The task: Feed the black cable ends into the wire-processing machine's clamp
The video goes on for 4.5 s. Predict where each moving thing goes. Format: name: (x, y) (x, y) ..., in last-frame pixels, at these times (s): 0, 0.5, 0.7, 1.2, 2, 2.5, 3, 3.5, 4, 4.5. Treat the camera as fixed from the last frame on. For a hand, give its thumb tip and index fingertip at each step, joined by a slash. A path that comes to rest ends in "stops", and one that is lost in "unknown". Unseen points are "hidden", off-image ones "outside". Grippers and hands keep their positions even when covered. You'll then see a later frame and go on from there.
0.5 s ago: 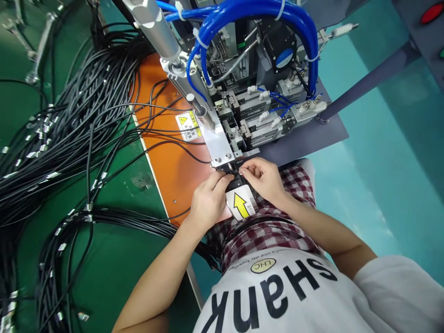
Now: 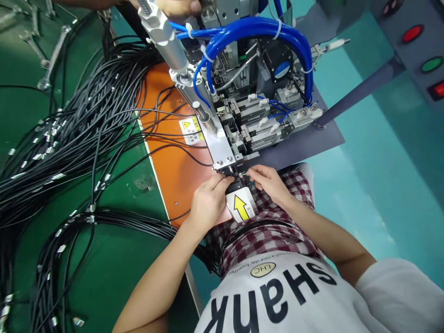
thin black cable: (175, 219) (174, 219) (174, 219) (175, 216) (162, 222) (160, 224) (166, 221) stops

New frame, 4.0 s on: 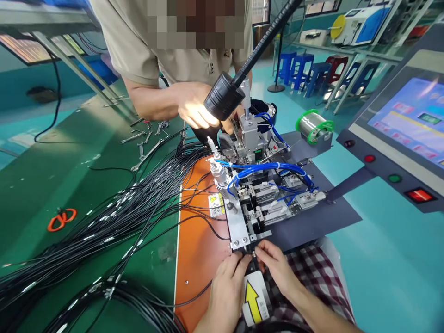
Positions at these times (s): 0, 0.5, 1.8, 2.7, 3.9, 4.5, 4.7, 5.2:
thin black cable: (185, 303) (184, 304) (182, 304) (183, 287) (183, 286) (182, 289) (183, 261) (182, 228)
left hand: (239, 273)/(250, 257) (239, 274)/(251, 258) (225, 307)/(221, 278) (221, 296)/(226, 270) (223, 300)/(228, 274) (221, 300)/(225, 273) (224, 270)/(222, 249) (168, 273)/(172, 271)
right hand: (256, 247)/(261, 258) (256, 250)/(259, 259) (257, 253)/(261, 262) (265, 260)/(260, 255) (272, 263)/(271, 266) (275, 274)/(276, 276) (274, 275)/(275, 277) (286, 279)/(286, 278)

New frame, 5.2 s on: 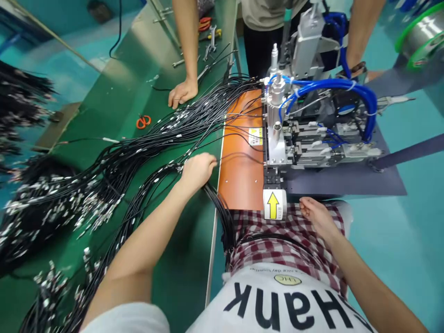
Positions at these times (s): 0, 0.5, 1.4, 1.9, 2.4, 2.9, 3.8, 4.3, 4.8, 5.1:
thin black cable: hidden (197, 170) (227, 166) (235, 164) (236, 165) (234, 177) (233, 181) (234, 184) stops
left hand: (217, 163)/(218, 165) (224, 196)/(225, 192) (260, 193)/(264, 194) (280, 196)/(283, 194) (280, 190)/(285, 190) (275, 193)/(279, 191) (280, 184)/(277, 186) stops
right hand: (303, 200)/(302, 202) (318, 198)/(317, 201) (287, 203)/(285, 194) (286, 192)/(284, 188) (296, 189)/(293, 188) (289, 187)/(286, 191) (280, 191)/(280, 195) stops

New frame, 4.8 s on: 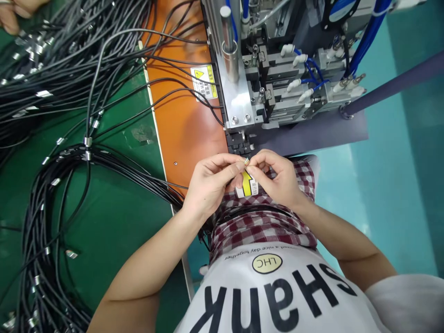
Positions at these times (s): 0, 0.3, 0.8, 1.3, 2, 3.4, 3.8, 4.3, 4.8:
thin black cable: (169, 182) (169, 183) (164, 187) (158, 192) (172, 159) (175, 144) (173, 146) (168, 147) (169, 148)
left hand: (247, 163)/(248, 164) (248, 165)/(245, 164) (244, 164)/(242, 166) (246, 167)/(244, 169) (245, 158)/(249, 153) (232, 152)/(247, 145) stops
right hand: (250, 167)/(252, 173) (249, 168)/(251, 172) (248, 168)/(248, 172) (250, 165)/(249, 167) (258, 150)/(261, 155) (257, 138)/(259, 144) (257, 140)/(258, 145) (256, 139)/(256, 143) (254, 137)/(256, 143)

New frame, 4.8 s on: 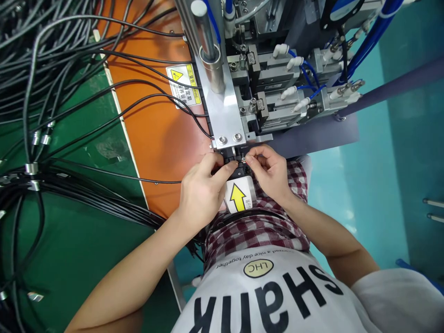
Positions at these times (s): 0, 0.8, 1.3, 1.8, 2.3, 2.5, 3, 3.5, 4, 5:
thin black cable: (143, 180) (143, 181) (145, 182) (144, 182) (145, 181) (144, 176) (143, 176) (140, 163) (116, 122) (114, 99)
left hand: (222, 172)/(235, 164) (224, 173)/(236, 163) (222, 174)/(237, 167) (221, 174)/(236, 165) (223, 172)/(235, 166) (221, 173)/(232, 165) (221, 173)/(227, 166) (200, 192)/(212, 177) (189, 175)/(199, 155) (133, 237)/(140, 232)
right hand: (247, 157)/(249, 161) (255, 150)/(254, 157) (246, 155)/(248, 159) (249, 153)/(250, 160) (254, 159)/(254, 164) (253, 158)/(254, 163) (251, 153)/(251, 163) (262, 152)/(254, 163) (274, 176)/(266, 177) (299, 194)/(290, 195)

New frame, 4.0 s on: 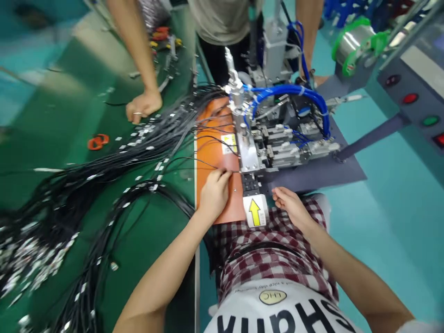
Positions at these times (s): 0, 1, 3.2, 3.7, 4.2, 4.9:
thin black cable: (197, 161) (196, 151) stops
thin black cable: hidden hidden (152, 203) (160, 215) (177, 210) (203, 188)
left hand: (227, 185)/(233, 175) (195, 216)/(199, 213) (194, 226)/(193, 221) (227, 252)/(233, 261) (234, 230)/(239, 224) (254, 202)/(257, 200)
right hand: (277, 191)/(274, 195) (291, 199)/(289, 205) unknown

